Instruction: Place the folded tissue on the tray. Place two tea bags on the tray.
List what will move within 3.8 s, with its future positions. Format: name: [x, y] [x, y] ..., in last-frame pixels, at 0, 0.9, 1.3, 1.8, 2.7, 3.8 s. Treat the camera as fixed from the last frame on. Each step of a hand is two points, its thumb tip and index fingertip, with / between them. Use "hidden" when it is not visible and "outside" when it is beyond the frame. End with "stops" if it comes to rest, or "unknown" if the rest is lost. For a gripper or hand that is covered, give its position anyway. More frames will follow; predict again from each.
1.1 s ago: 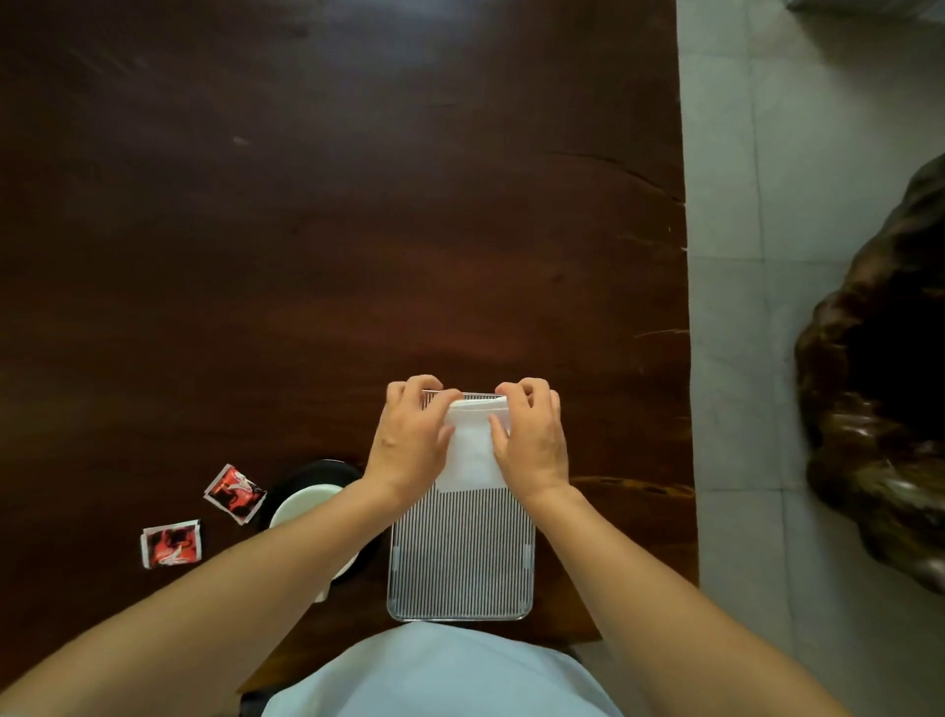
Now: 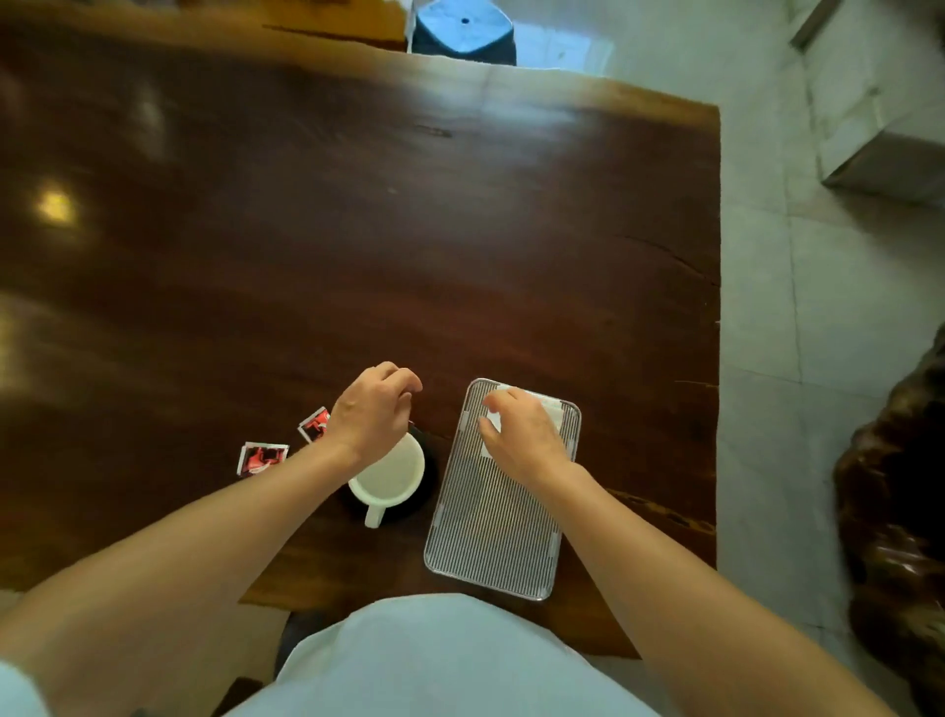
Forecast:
red and black tea bag: [263, 460] [265, 459] [275, 466] [299, 455] [468, 490] [480, 523]
red and black tea bag: [319, 427] [317, 431] [329, 436] [301, 428] [533, 492] [514, 534]
left hand: [405, 393]/[415, 386] [255, 462]/[254, 436] [274, 462]/[268, 447] [275, 424]/[298, 423] [462, 483]/[463, 484] [473, 532]/[481, 489]
right hand: [481, 414]/[486, 407] [319, 423]/[307, 405] [332, 425]/[316, 405] [287, 427]/[301, 439] [537, 511]/[532, 504] [519, 549]/[518, 512]

